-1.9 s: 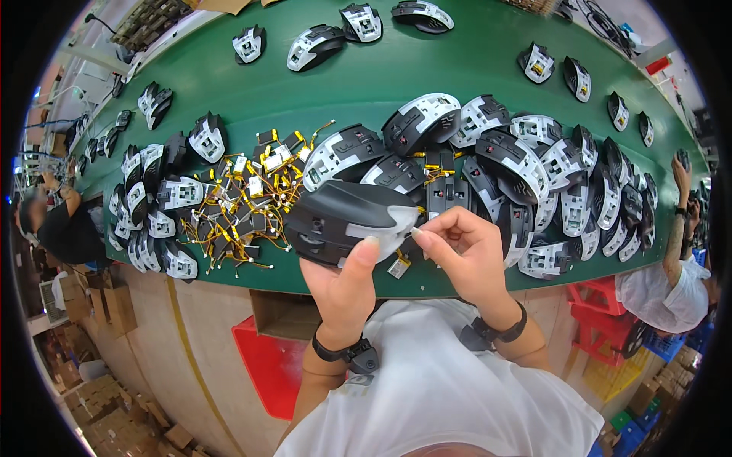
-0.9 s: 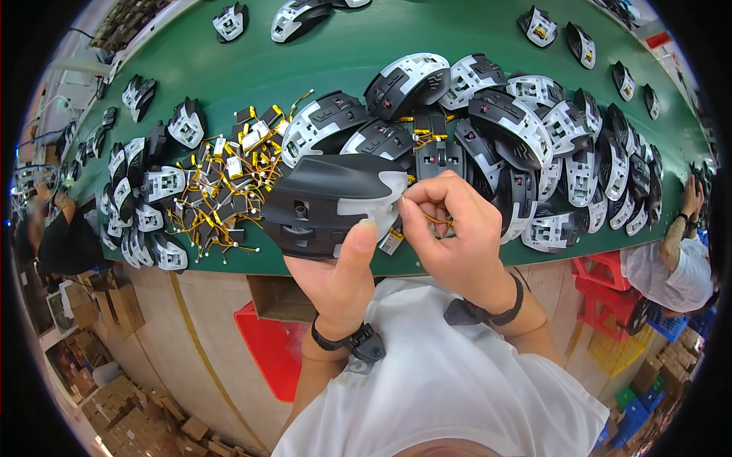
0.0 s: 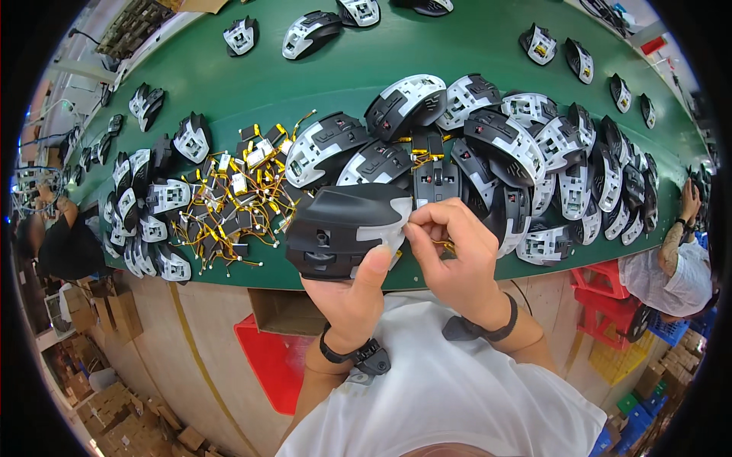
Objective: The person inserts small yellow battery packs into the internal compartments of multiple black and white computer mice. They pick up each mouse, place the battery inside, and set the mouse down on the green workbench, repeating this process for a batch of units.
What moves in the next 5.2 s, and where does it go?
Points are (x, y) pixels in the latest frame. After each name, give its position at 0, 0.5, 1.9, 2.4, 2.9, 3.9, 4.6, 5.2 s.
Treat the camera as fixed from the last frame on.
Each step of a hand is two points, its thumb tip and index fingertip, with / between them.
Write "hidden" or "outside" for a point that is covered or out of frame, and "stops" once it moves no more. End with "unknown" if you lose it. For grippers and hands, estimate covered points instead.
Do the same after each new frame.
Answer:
black and white computer mouse: (348, 228) (353, 231) (353, 226) (356, 226) (362, 230) (373, 237) (365, 190) (353, 194)
small yellow battery pack: (446, 248) (453, 243) hidden hidden hidden hidden (466, 206) (427, 209)
left hand: (380, 251)/(326, 209) (390, 257)/(335, 210) (383, 254)/(335, 201) (390, 255)/(337, 199) unknown
right hand: (410, 226)/(418, 220) (418, 230)/(424, 224) (420, 226)/(426, 218) (425, 227)/(432, 222) (428, 227)/(437, 219) (428, 239)/(413, 227) (457, 220)/(445, 205) (414, 222)/(424, 196)

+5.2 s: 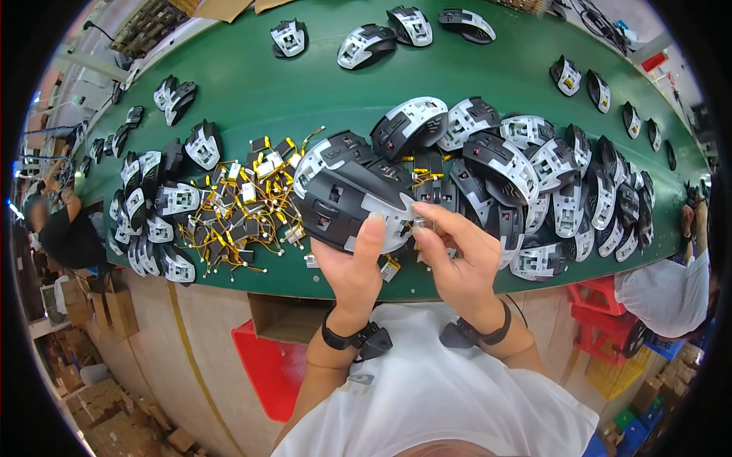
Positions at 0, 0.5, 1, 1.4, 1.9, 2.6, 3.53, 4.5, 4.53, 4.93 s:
black and white computer mouse: (358, 209) (358, 207) (362, 200) (382, 202) (381, 196) (380, 192) (369, 190) (562, 89) stops
black and white computer mouse: (467, 25) (467, 25) (467, 25) (467, 25) (467, 25) (467, 25) (467, 25) (495, 28) (492, 28) (387, 47)
small yellow battery pack: (426, 225) (417, 231) (405, 240) (415, 245) (417, 231) (417, 229) (410, 230) hidden hidden hidden
left hand: (369, 223)/(339, 186) (367, 223)/(339, 186) (356, 204)/(359, 180) (373, 203)/(379, 180) (364, 194)/(381, 176) (371, 197)/(380, 174) (374, 197)/(368, 171) (309, 236)/(317, 206) (312, 237)/(319, 208) (315, 214)/(300, 155)
right hand: (413, 237)/(423, 213) (417, 240)/(419, 223) (410, 257)/(414, 234) (415, 250)/(430, 243) (422, 243)/(431, 226) (424, 243)/(438, 231) (429, 254)/(441, 218) (500, 47)/(502, 23) (495, 48)/(495, 24) (398, 84)/(404, 36)

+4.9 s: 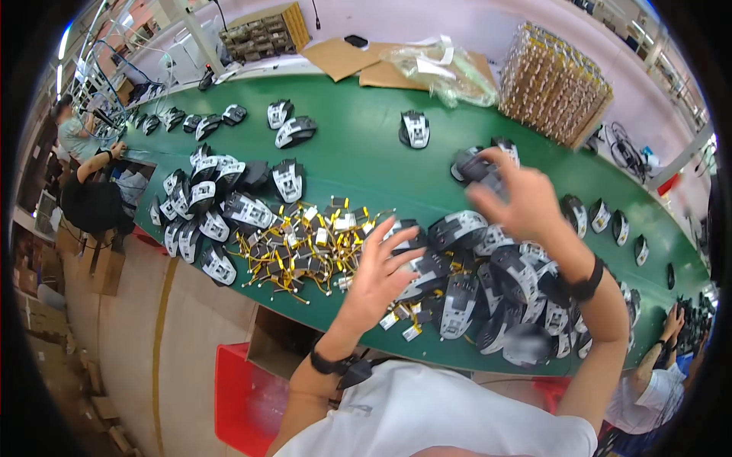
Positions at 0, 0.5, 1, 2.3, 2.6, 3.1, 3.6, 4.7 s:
black and white computer mouse: (480, 174) (307, 313) (313, 299) (410, 298) (413, 296) (416, 294) (410, 288) (429, 281)
small yellow battery pack: hidden (352, 217) (347, 219) (458, 327) (453, 322) (429, 323) hidden (449, 345)
left hand: (404, 265)/(394, 221) (265, 302)/(313, 269) (273, 286)/(320, 256) (351, 368)/(360, 253) (343, 352)/(386, 238) (366, 341)/(402, 235) (337, 319)/(395, 233) (380, 277)/(432, 240)
right hand: (474, 197)/(487, 162) (376, 226)/(374, 218) (359, 225)/(362, 223) (434, 319)/(438, 319) (433, 316)/(438, 319) (433, 310)/(433, 313) (432, 313)/(429, 309) (443, 326)/(435, 318)

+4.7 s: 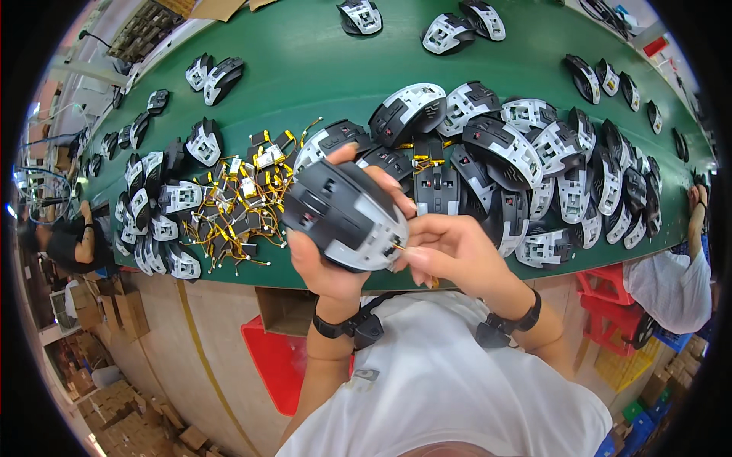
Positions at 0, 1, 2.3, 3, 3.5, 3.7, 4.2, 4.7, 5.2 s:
black and white computer mouse: (344, 215) (354, 184) (380, 192) (364, 191) (368, 194) (366, 194) (361, 198) (327, 118) (339, 56)
small yellow battery pack: (429, 278) (404, 212) (415, 219) (392, 206) (399, 211) (403, 208) (394, 219) (343, 138) hidden
left hand: (275, 235)/(349, 147) (289, 167)/(357, 127) (319, 171)/(395, 140) (300, 174)/(366, 137) (301, 178)/(367, 137) (303, 181)/(366, 140) (298, 180)/(365, 141) (280, 74)/(343, 80) (341, 46)/(307, 49)
right hand: (411, 257)/(400, 246) (428, 227)/(412, 191) (427, 223)/(441, 211) (406, 237)/(403, 217) (429, 248)/(404, 230) (429, 238)/(410, 218) (424, 248)/(403, 232) (504, 230)/(498, 202) (545, 52)/(555, 48)

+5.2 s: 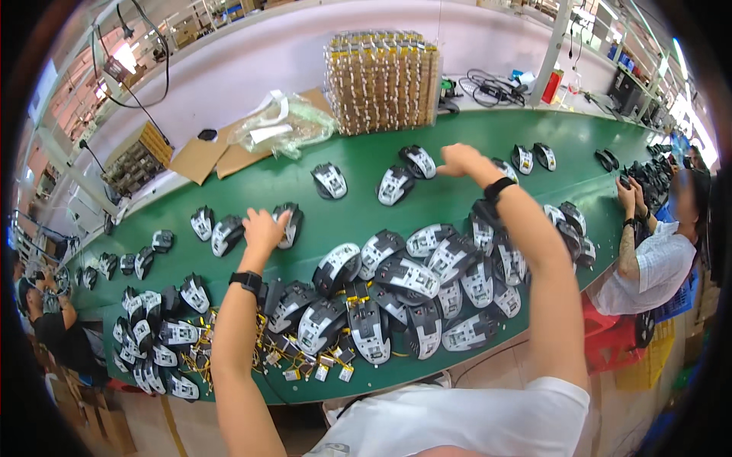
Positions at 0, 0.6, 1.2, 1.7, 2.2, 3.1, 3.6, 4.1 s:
black and white computer mouse: (417, 161) (366, 175) (242, 399) (265, 386) (311, 381) (293, 367) (283, 338) (293, 340)
small yellow battery pack: hidden hidden (333, 354) (339, 365) hidden hidden (370, 354) hidden
left hand: (286, 216)/(263, 219) (293, 235)/(293, 212) (210, 407)/(234, 370) (236, 393)/(272, 356) (316, 384)/(337, 342) (269, 366)/(322, 333) (249, 336)/(298, 309) (257, 336)/(304, 302)
right hand: (442, 172)/(450, 163) (362, 185)/(368, 142) (345, 375)/(343, 371) (322, 364)/(321, 360) (338, 327)/(336, 316) (345, 325)/(333, 325) (346, 355)/(347, 351) (338, 359)/(337, 351)

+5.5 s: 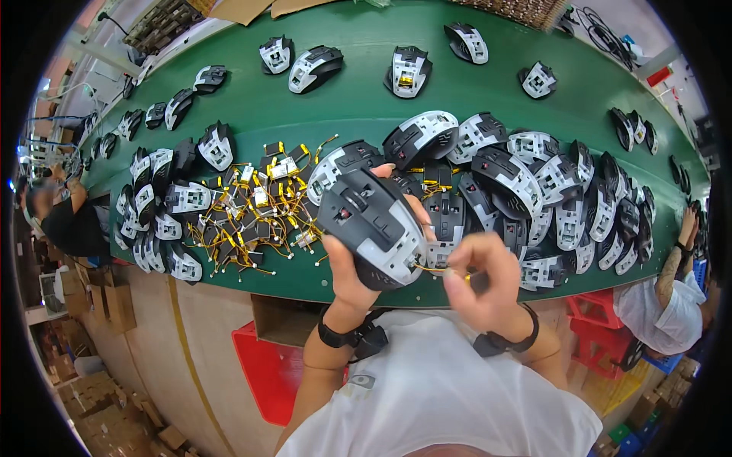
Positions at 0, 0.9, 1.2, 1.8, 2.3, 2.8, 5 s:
black and white computer mouse: (373, 228) (382, 254) (367, 230) (370, 225) (381, 225) (396, 230) (366, 212)
small yellow battery pack: (476, 280) (470, 265) (468, 260) (407, 265) (406, 258) (422, 267) (397, 240)
left hand: (306, 237)/(389, 165) (326, 289)/(384, 185) (302, 237)/(375, 170) (312, 213)/(386, 171) (332, 195)/(409, 182) (345, 206)/(423, 188) (307, 199)/(383, 158)
right hand: (446, 275)/(450, 252) (421, 279)/(404, 278) (458, 275)/(458, 235) (429, 274)/(424, 254) (441, 280)/(426, 263) (434, 267)/(448, 251) (435, 272)/(412, 251)

